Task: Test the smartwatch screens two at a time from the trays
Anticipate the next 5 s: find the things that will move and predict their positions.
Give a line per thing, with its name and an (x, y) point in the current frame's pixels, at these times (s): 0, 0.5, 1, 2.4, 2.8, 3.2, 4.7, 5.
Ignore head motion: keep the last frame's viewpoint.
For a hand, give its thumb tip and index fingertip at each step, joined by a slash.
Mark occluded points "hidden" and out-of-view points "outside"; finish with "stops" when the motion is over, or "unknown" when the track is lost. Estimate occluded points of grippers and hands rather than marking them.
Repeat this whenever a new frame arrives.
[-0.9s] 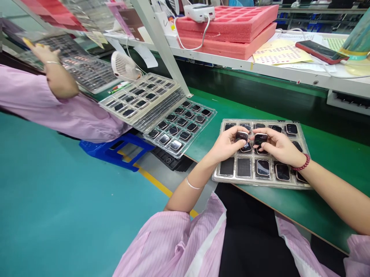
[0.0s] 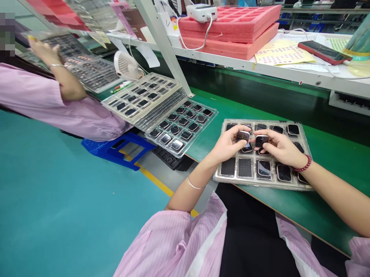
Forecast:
square black smartwatch: (243, 137) (242, 136) (243, 138) (244, 142) (245, 140) (245, 139) (248, 143) (246, 138)
square black smartwatch: (262, 141) (261, 140) (262, 141) (266, 143) (266, 141) (266, 140) (269, 143) (265, 140)
left hand: (248, 143)/(250, 131) (247, 143)/(249, 129) (249, 143)/(250, 128) (251, 136)/(251, 139) (253, 143)/(253, 134) (252, 145)/(253, 133) (250, 138)/(255, 137) (250, 142)/(254, 130)
right hand: (261, 147)/(252, 134) (263, 151)/(253, 134) (261, 147)/(253, 133) (260, 142)/(257, 141) (259, 145)/(257, 138) (260, 148)/(257, 136) (261, 145)/(261, 143) (264, 146)/(257, 135)

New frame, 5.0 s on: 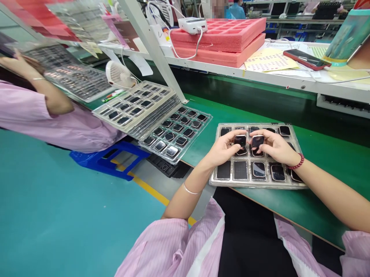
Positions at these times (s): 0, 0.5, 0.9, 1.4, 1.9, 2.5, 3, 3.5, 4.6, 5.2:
square black smartwatch: (239, 141) (237, 140) (237, 139) (234, 131) (241, 132) (242, 139) (242, 140) (241, 141) (241, 139) (261, 252)
square black smartwatch: (257, 142) (256, 142) (256, 141) (260, 130) (260, 135) (259, 142) (259, 142) (259, 143) (259, 142) (255, 142)
left hand: (243, 145)/(247, 133) (242, 146)/(244, 134) (241, 147)/(243, 130) (232, 124)/(243, 130) (245, 144)/(245, 124) (245, 144)/(249, 132) (244, 146)/(249, 133) (246, 144)/(248, 136) (241, 148)/(245, 133) outside/(282, 271)
right hand: (257, 148)/(250, 137) (256, 148)/(247, 136) (256, 149)/(248, 133) (264, 128)/(253, 132) (258, 143)/(255, 130) (255, 146)/(252, 139) (255, 147)/(251, 140) (255, 147)/(250, 140) (257, 150)/(250, 142) (260, 136)/(248, 132)

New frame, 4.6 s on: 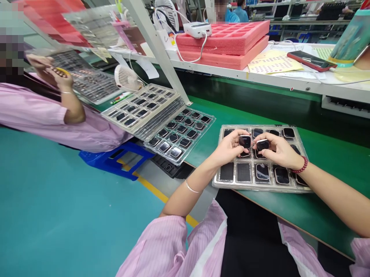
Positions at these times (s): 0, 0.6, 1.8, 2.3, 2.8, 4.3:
square black smartwatch: (245, 142) (263, 262) (244, 141) (209, 191) (239, 147) (248, 133)
square black smartwatch: (262, 145) (258, 144) (265, 141) (332, 183) hidden (262, 135)
left hand: (244, 150)/(248, 135) outside (247, 149)/(251, 135) (207, 187)/(228, 152) (232, 162)/(250, 140) (250, 138)/(253, 124)
right hand: (260, 153)/(253, 144) (263, 138)/(252, 134) (263, 147)/(257, 134) (300, 176)/(277, 145) unknown

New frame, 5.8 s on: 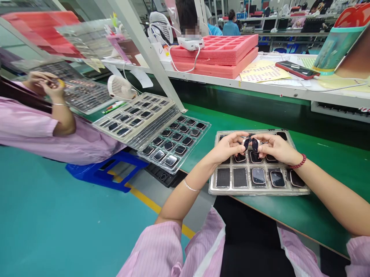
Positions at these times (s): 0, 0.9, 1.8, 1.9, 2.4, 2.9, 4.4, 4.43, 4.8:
square black smartwatch: (247, 143) (224, 177) stops
square black smartwatch: (255, 145) (244, 177) (241, 178) stops
square black smartwatch: (258, 176) hidden (262, 176) (257, 154) (255, 139) (252, 139) (251, 144) stops
square black smartwatch: (277, 178) hidden (273, 146) (267, 141) (275, 138) (270, 142) (272, 146) stops
left hand: (248, 148)/(249, 135) (227, 167)/(228, 166) (263, 177)/(264, 175) (261, 159)/(261, 154) (256, 140)/(259, 129) (253, 144)/(257, 131) (254, 147)/(257, 139) (254, 147)/(257, 139) (257, 145)/(258, 139)
right hand: (255, 149)/(249, 139) (240, 172)/(241, 171) (270, 148)/(266, 142) (268, 143)/(261, 136) (278, 139)/(268, 133) (269, 144)/(262, 135) (266, 151)/(263, 143) stops

